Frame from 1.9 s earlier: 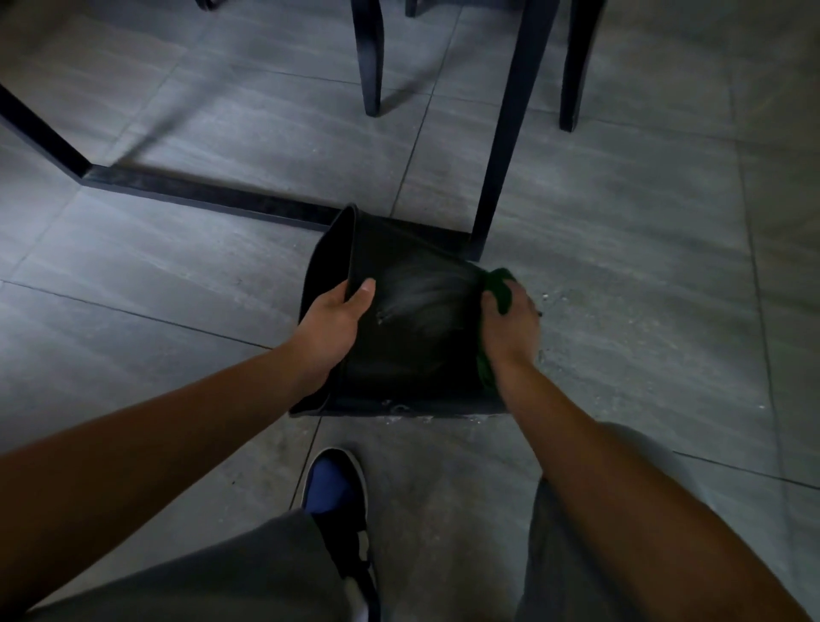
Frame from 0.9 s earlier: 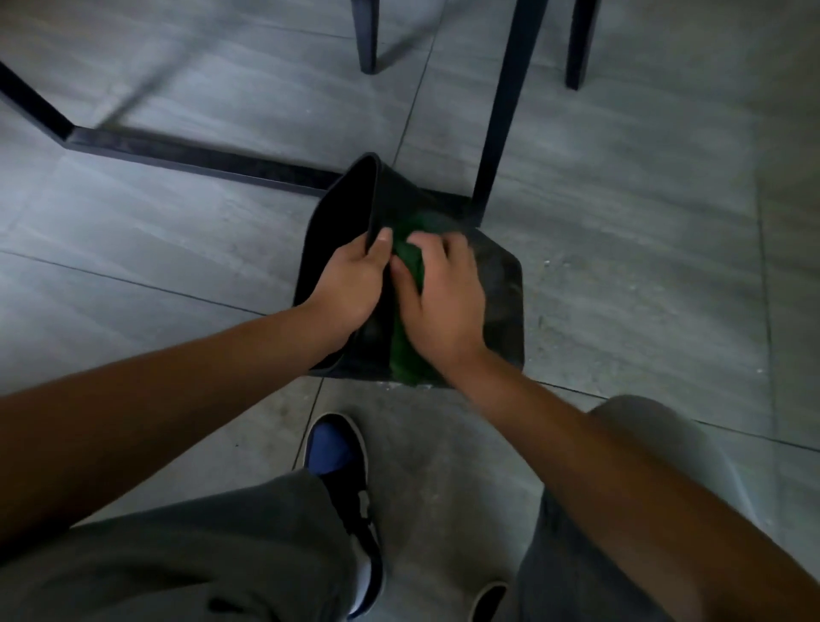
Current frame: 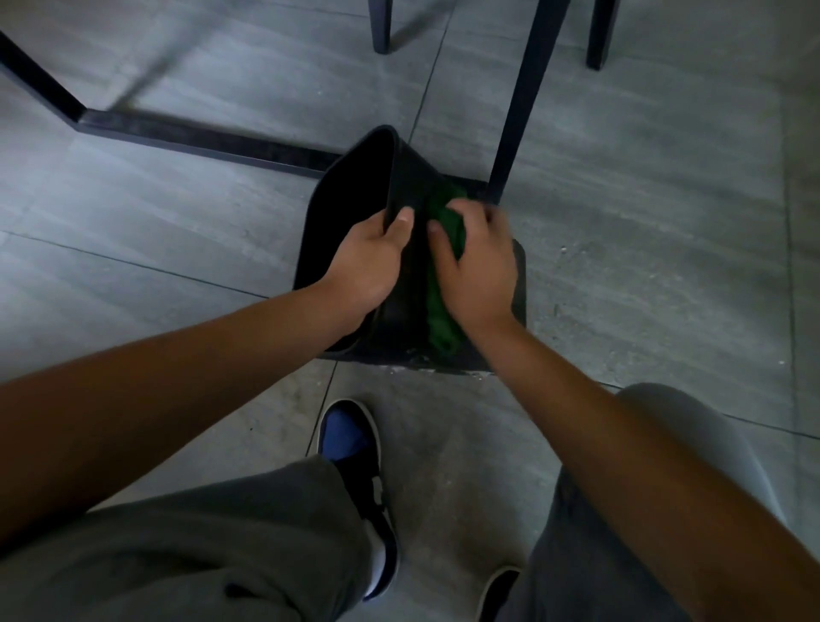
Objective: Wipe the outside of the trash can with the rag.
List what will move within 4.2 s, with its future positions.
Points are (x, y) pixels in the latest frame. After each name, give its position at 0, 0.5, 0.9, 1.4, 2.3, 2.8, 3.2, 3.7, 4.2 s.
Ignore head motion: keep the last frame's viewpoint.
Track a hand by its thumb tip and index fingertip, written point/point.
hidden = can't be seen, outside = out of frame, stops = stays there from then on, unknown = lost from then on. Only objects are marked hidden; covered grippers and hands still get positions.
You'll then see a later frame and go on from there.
black plastic trash can: (405, 263) (405, 271) (413, 267) (418, 271) (418, 272) (419, 275) (423, 273) (417, 272) (423, 260)
green rag: (445, 263) (444, 251) (458, 233) (479, 240) (495, 261) (504, 258) (527, 232) (495, 232) (404, 252)
left hand: (405, 210)/(420, 216) (383, 224)/(398, 227) (390, 222)/(402, 222) (375, 237)/(387, 234) (373, 231)/(385, 232) (371, 234)/(383, 233) (373, 232)/(385, 229) (373, 226)/(386, 229) (376, 217)/(393, 226)
right hand: (434, 224)/(445, 209) (434, 217)/(447, 203) (445, 197)/(460, 182) (469, 218)/(484, 202) (490, 234)/(533, 196) (524, 235)/(529, 223) (520, 238)/(542, 224) (484, 246)/(498, 226) (394, 283)/(398, 254)

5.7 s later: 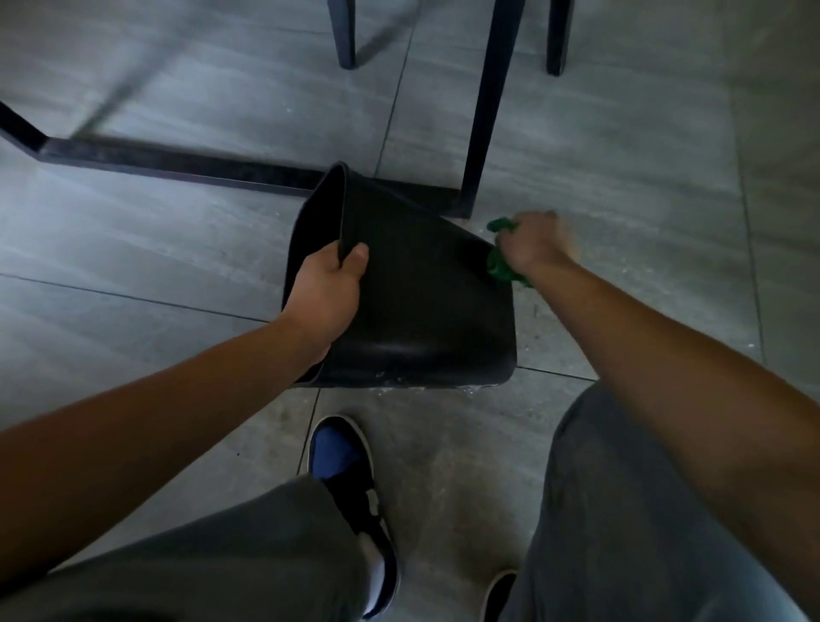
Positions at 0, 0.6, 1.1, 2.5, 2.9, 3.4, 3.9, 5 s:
black plastic trash can: (397, 289) (415, 256) (409, 243) (416, 281) (413, 274) (402, 272) (408, 274) (413, 279)
green rag: (505, 254) (521, 262) (510, 266) (601, 206) (466, 278) (481, 272) (502, 268) (441, 255)
left hand: (360, 242)/(371, 241) (438, 192)/(441, 213) (426, 194)/(416, 245) (361, 202)/(367, 215) (335, 196)/(354, 201) (327, 188)/(344, 211) (329, 191)/(350, 210) (330, 204)/(357, 223)
right hand: (504, 230)/(510, 240) (523, 214)/(517, 206) (512, 221)/(507, 206) (621, 167)/(626, 150) (459, 229)/(455, 261) (452, 232)/(462, 207) (488, 225)/(495, 210) (416, 216)/(421, 191)

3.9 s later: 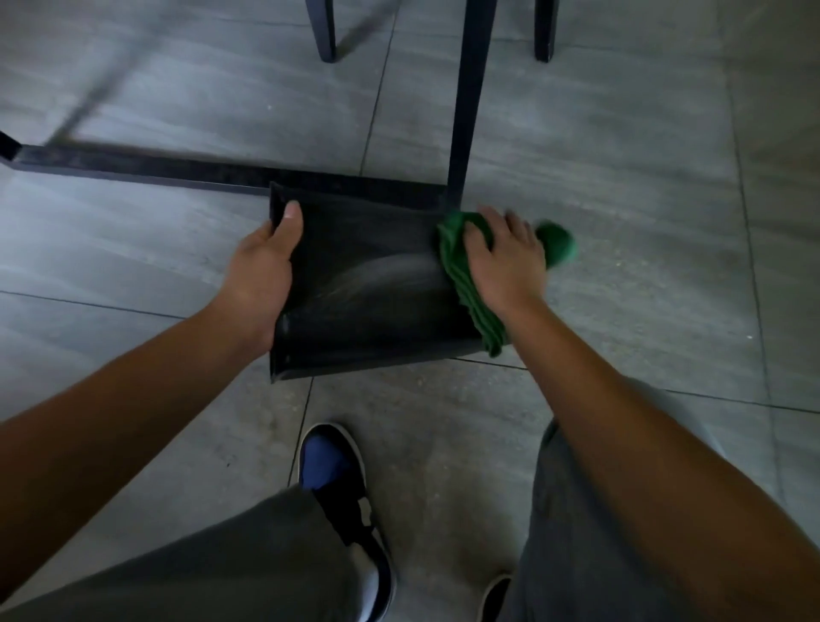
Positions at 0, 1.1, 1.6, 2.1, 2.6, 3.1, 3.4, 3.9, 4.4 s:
black plastic trash can: (384, 282) (391, 287) (388, 292) (392, 293) (390, 302) (395, 297) (393, 303) (387, 300) (384, 298)
green rag: (487, 269) (421, 259) (403, 264) (479, 264) (476, 266) (423, 279) (481, 298) (502, 251) (458, 290)
left hand: (295, 199)/(320, 216) (298, 212)/(328, 231) (297, 210)/(333, 233) (317, 197)/(345, 222) (315, 212)/(343, 236) (318, 223)/(347, 242) (297, 221)/(326, 240) (297, 228)/(326, 242) (292, 224)/(316, 233)
right hand: (470, 226)/(478, 209) (392, 219)/(398, 192) (367, 229)/(375, 194) (450, 226)/(449, 200) (448, 227)/(442, 206) (395, 261)/(394, 230) (462, 258)/(466, 243) (512, 149)/(497, 158) (441, 252)/(457, 223)

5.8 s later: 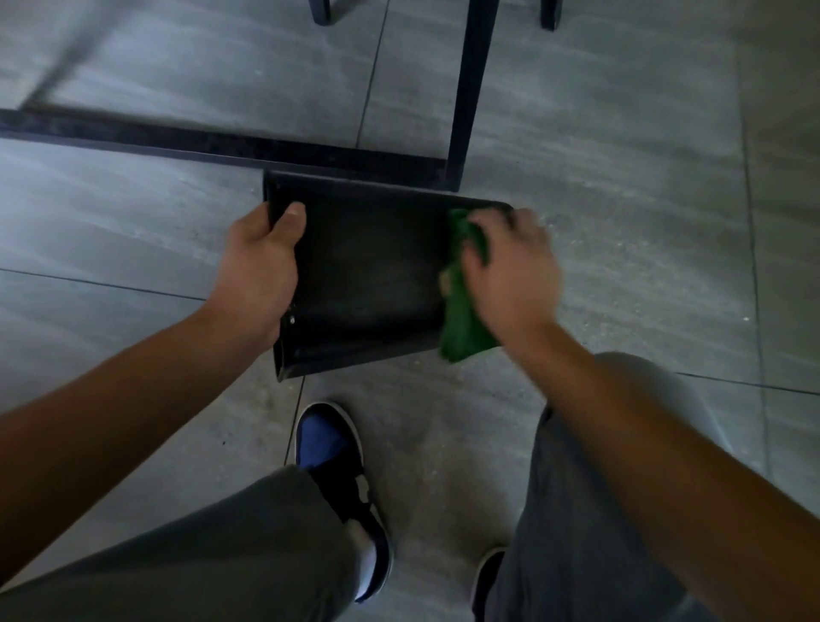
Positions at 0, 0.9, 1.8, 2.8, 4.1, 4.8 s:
black plastic trash can: (388, 272) (405, 266) (409, 267) (396, 259) (390, 257) (397, 249)
green rag: (468, 285) (443, 320) (467, 292) (435, 324) (483, 276) (398, 207)
left hand: (294, 201)/(320, 204) (316, 197)/(338, 193) (323, 197)/(342, 192) (307, 198)/(329, 195) (303, 190)/(326, 185) (320, 185)/(346, 183)
right hand: (471, 239)/(477, 215) (430, 285)/(440, 253) (460, 246)/(467, 218) (411, 295)/(409, 267) (486, 218)/(487, 200) (374, 228)/(384, 190)

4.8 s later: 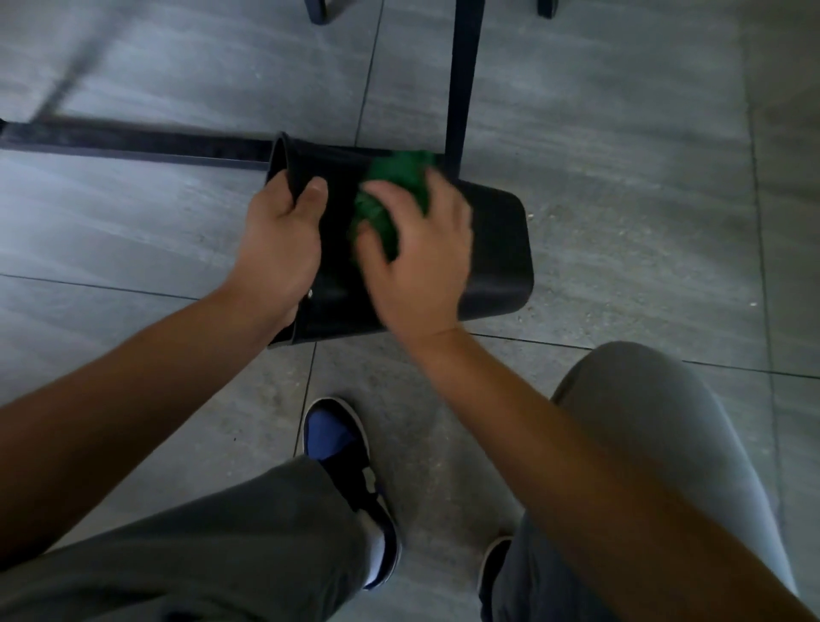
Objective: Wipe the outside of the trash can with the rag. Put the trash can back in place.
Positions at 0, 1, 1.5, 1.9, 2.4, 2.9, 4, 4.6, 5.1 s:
black plastic trash can: (391, 244) (318, 241) (365, 254) (373, 260) (368, 261) (373, 262) (397, 231) (379, 234) (371, 204)
green rag: (391, 203) (396, 224) (431, 179) (371, 197) (370, 188) (499, 253) (496, 223) (501, 163) (520, 154)
left hand: (314, 184)/(339, 181) (319, 170)/(330, 172) (294, 183)/(317, 186) (303, 184)/(324, 192) (299, 183)/(321, 182) (286, 179)/(307, 181) (454, 223)/(463, 165) (250, 289)/(261, 291) (249, 218)/(251, 238)
right hand: (368, 224)/(376, 186) (377, 232)/(398, 187) (407, 192)/(443, 151) (345, 218)/(373, 180) (343, 202)/(372, 166) (472, 231)/(489, 221) (427, 124)/(465, 128) (443, 127)/(468, 100) (473, 127)/(489, 100)

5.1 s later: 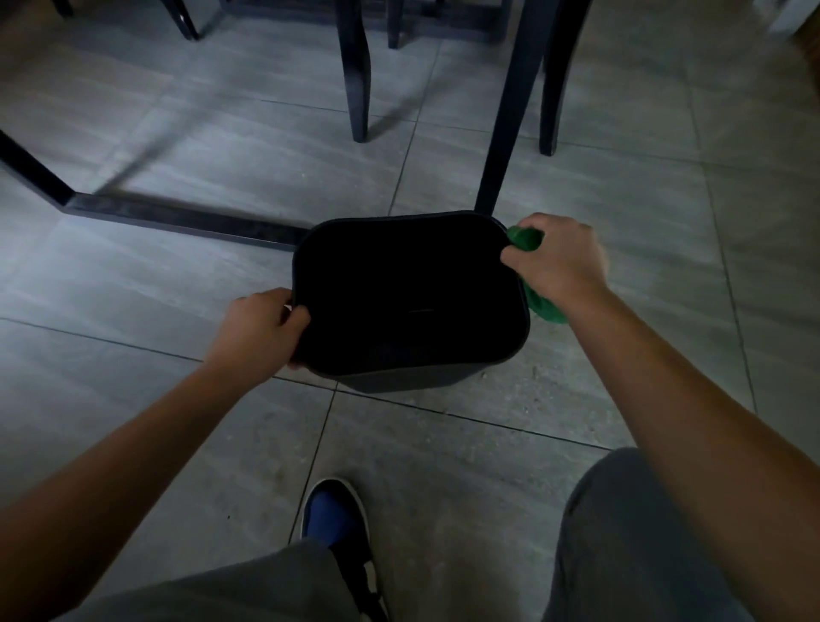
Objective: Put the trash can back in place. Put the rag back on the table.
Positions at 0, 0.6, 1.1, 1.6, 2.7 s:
black plastic trash can: (410, 303) (392, 290) stops
green rag: (536, 272) (440, 100) hidden hidden hidden
left hand: (301, 304)/(298, 321) (318, 72)/(364, 133) unknown
right hand: (498, 248)/(510, 228) (467, 79)/outside unknown

